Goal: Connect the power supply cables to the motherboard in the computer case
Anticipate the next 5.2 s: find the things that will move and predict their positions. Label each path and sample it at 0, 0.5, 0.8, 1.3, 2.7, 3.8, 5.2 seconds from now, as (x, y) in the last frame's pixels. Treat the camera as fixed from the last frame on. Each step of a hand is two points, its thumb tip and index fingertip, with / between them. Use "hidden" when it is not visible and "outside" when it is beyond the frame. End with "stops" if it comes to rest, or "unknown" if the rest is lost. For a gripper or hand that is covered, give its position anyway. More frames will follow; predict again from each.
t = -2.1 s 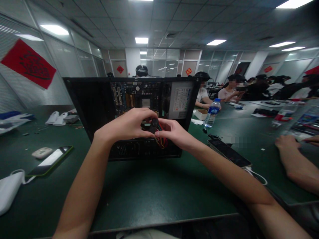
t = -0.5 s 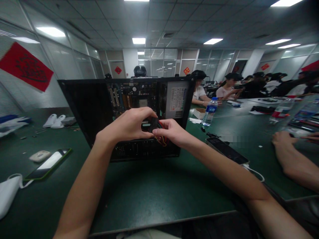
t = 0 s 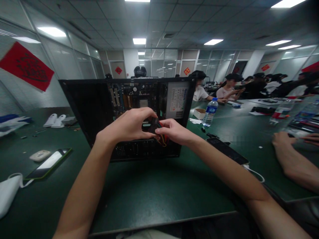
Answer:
multicolored power cable bundle with black connector: (157, 127) (156, 128) (157, 129) (156, 129) (149, 129) (142, 121) (137, 126)
left hand: (153, 134)/(158, 120) (154, 134)/(158, 121) (154, 135)/(158, 121) (154, 136)/(157, 122) (149, 134)/(152, 122) (139, 116)/(141, 113) (139, 134)/(132, 137)
right hand: (154, 133)/(154, 135) (152, 134)/(154, 135) (155, 135)/(155, 136) (151, 135)/(153, 136) (155, 133)/(147, 130) (138, 114)/(136, 114) (142, 126)/(142, 124)

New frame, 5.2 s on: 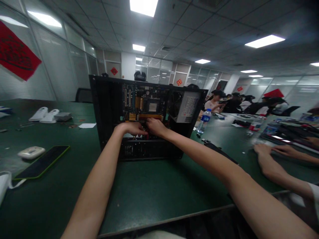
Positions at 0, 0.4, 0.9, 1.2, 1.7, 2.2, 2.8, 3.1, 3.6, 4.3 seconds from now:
multicolored power cable bundle with black connector: (145, 127) (145, 127) (145, 126) (147, 128) (149, 128) (149, 128) (149, 127) (149, 128) (150, 127) (152, 130)
left hand: (148, 134)/(139, 137) (148, 133)/(140, 136) (144, 128)/(143, 132) (147, 127)/(144, 131) (149, 127)/(145, 132) (148, 124)/(144, 127) (148, 124)/(144, 126) (148, 124)/(144, 126) (148, 124)/(144, 127) (149, 127)/(147, 131)
right hand: (149, 127)/(148, 125) (147, 126)/(147, 125) (147, 125)/(146, 125) (151, 124)/(150, 123) (155, 125)/(154, 125) (154, 125)/(154, 125) (156, 125)/(153, 126) (157, 126)/(153, 125) (157, 125)/(154, 125) (219, 106)/(217, 104)

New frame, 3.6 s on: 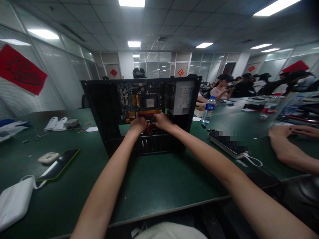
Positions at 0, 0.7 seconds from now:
right hand: (157, 121)/(154, 121) (210, 94)/(206, 91)

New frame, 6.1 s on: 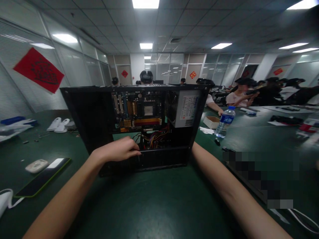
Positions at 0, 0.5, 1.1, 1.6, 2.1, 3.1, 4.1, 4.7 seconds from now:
multicolored power cable bundle with black connector: (152, 139) (152, 139) (153, 141) (150, 126) (153, 147) (158, 149) (159, 148) (158, 152)
left hand: (141, 154)/(138, 158) (139, 156)/(133, 155) (144, 148)/(144, 147) (152, 121)/(152, 122) (158, 152)/(159, 148) (153, 157)/(162, 140) (156, 156)/(166, 137) (154, 164)/(163, 143)

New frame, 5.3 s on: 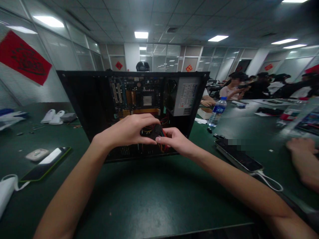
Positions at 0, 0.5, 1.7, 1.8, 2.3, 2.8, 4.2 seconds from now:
right hand: (153, 142)/(156, 142) (153, 142)/(156, 143) (155, 141)/(156, 142) (155, 141)/(156, 142) (156, 142)/(158, 142) (159, 139)/(157, 139) (153, 141)/(157, 141)

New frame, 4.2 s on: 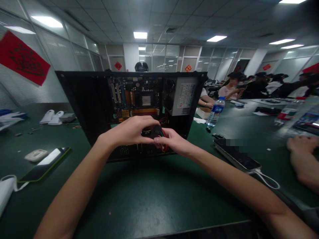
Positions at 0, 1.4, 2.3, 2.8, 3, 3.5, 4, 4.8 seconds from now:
multicolored power cable bundle with black connector: (158, 134) (158, 135) (158, 135) (157, 135) (157, 135) (155, 134) (156, 132) (148, 125)
left hand: (157, 142)/(161, 128) (156, 144)/(162, 129) (156, 145)/(161, 130) (156, 145)/(162, 130) (156, 145)/(162, 130) (154, 141)/(158, 127) (154, 140)/(160, 125) (143, 119)/(147, 114)
right hand: (152, 140)/(156, 141) (154, 139)/(153, 139) (153, 139)/(154, 141) (153, 139)/(154, 142) (153, 139)/(154, 142) (158, 125)/(153, 134) (161, 137)/(153, 136) (143, 120)/(140, 118)

